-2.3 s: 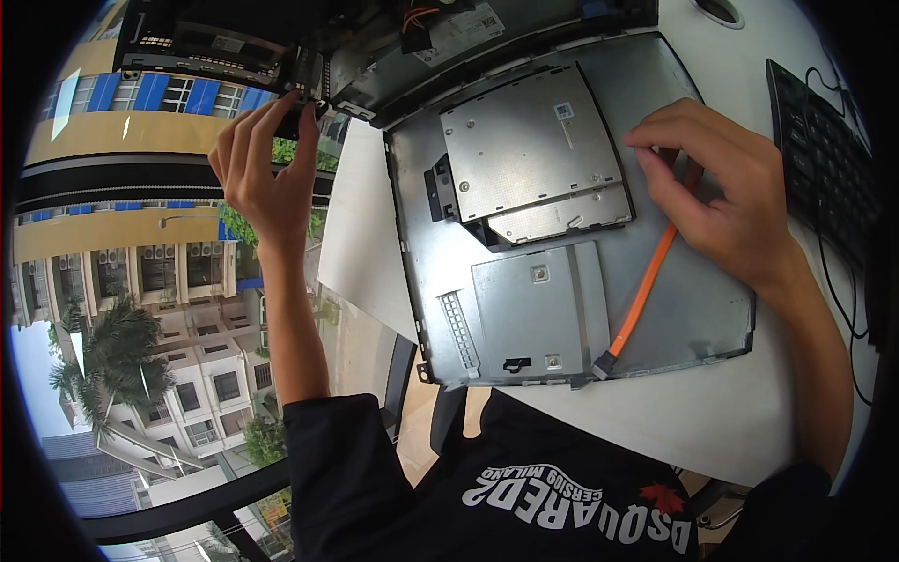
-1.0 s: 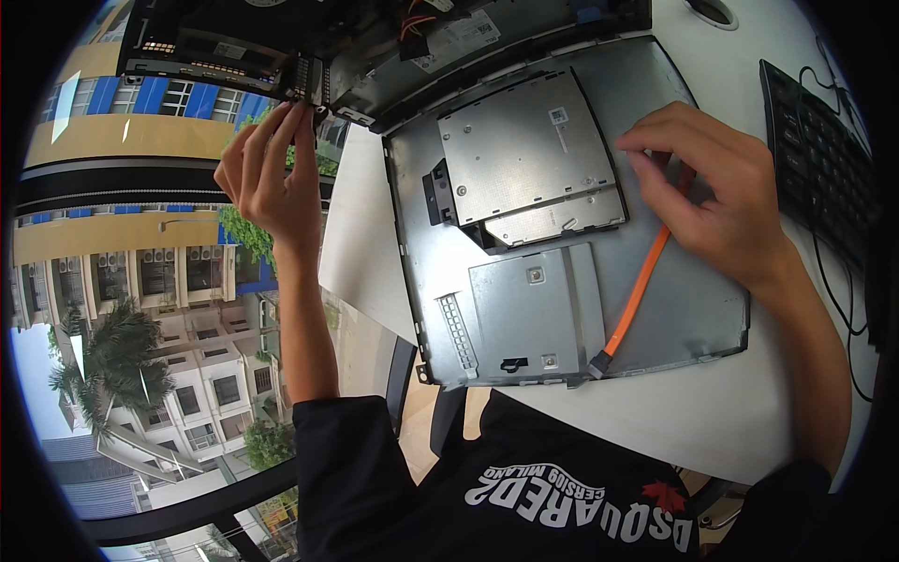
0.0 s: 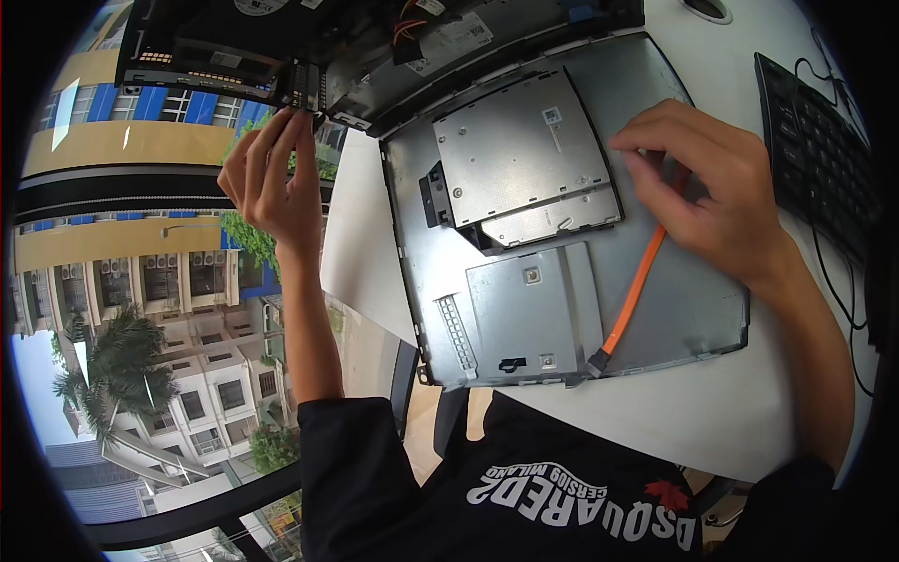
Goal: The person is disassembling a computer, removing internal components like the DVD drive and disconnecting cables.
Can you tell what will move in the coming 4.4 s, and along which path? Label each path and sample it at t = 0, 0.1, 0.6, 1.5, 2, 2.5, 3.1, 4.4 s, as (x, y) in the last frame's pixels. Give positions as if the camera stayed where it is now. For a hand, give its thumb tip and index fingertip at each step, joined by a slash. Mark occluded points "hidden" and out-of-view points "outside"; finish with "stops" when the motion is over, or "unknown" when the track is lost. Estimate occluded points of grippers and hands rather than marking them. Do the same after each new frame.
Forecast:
left hand: (302, 122)/(299, 113) (301, 122)/(298, 112) (304, 124)/(298, 114) (303, 123)/(298, 113) (304, 122)/(300, 112) (306, 122)/(302, 113) (298, 119)/(281, 117) (312, 109)/(270, 111)
right hand: (632, 159)/(630, 148) (632, 159)/(630, 148) (632, 160)/(629, 150) (637, 160)/(625, 149) (641, 161)/(625, 148) (640, 163)/(626, 149) (632, 161)/(630, 151) (654, 157)/(640, 144)

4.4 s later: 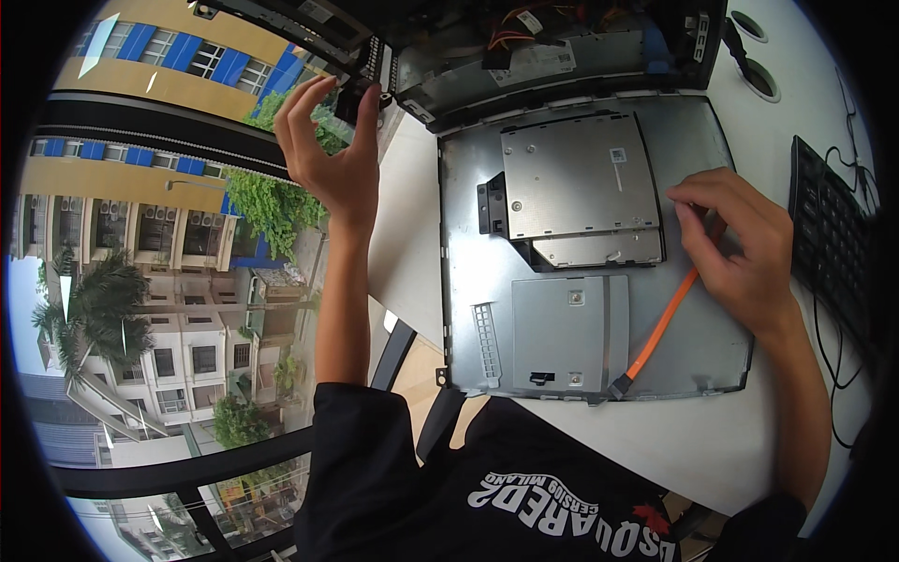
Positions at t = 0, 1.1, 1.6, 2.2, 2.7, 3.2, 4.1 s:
left hand: (374, 91)/(333, 81) (361, 86)/(331, 77) (351, 86)/(339, 82) (361, 87)/(343, 84) stops

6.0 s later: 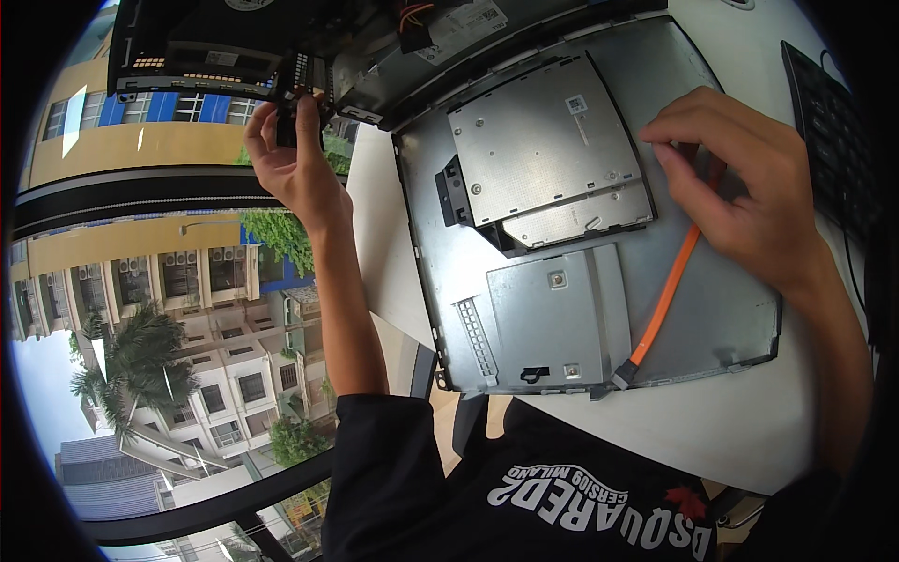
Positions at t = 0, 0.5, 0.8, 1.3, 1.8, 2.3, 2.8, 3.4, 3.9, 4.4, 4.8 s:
perforated metal slot cover: (302, 73) (309, 68) (311, 63) (316, 60) (313, 57) (299, 69) (300, 67) stops
left hand: (304, 100)/(273, 99) (302, 102)/(270, 103) (304, 90)/(275, 83) (303, 86)/(275, 88) (311, 79)/(277, 85) (313, 81)/(284, 89) (309, 98)/(276, 93) (285, 116)/(265, 100) (294, 114)/(271, 104) (295, 103)/(281, 95) (290, 99)/(282, 90)
right hand: (678, 153)/(658, 140) (680, 154)/(661, 141) (684, 154)/(663, 139) (679, 157)/(660, 141) (679, 155)/(661, 140) (677, 150)/(661, 135) (678, 154)/(659, 138) (670, 152)/(651, 136) (671, 155)/(652, 140) (665, 149)/(645, 133) (659, 143)/(639, 130)

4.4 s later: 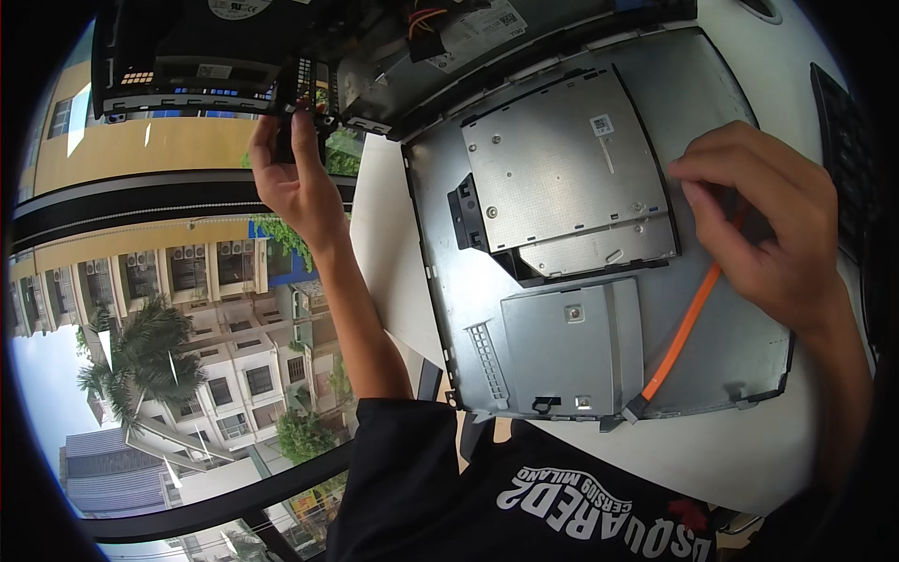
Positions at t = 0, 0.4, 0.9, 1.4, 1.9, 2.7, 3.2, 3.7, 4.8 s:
perforated metal slot cover: (486, 362) (486, 362) (486, 362) (486, 362) (486, 362) (486, 362) (486, 362) (371, 297) (301, 119)
left hand: (296, 115)/(281, 104) (290, 111)/(282, 100) (302, 99)/(274, 97) (302, 91)/(272, 90) (300, 88)/(268, 88) (314, 146)/(280, 144) (461, 325)/(461, 308) (332, 258)/(316, 253) (267, 126)/(275, 102)
right hand: (705, 188)/(688, 172) (700, 181)/(682, 168) (703, 187)/(689, 175) (709, 194)/(696, 182) (703, 188)/(689, 176) (689, 192)/(686, 181) (695, 176)/(682, 166) (698, 176)/(687, 166) (364, 121)/(352, 95)

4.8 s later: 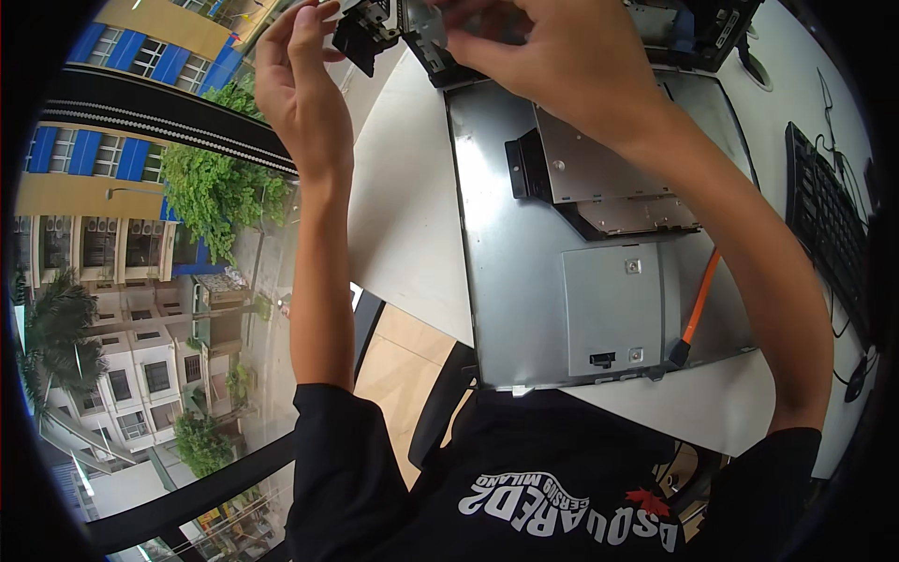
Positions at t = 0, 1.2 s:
left hand: (304, 16)/(312, 2) (414, 43)/(387, 17)
right hand: (454, 35)/(447, 9) (434, 42)/(424, 3)

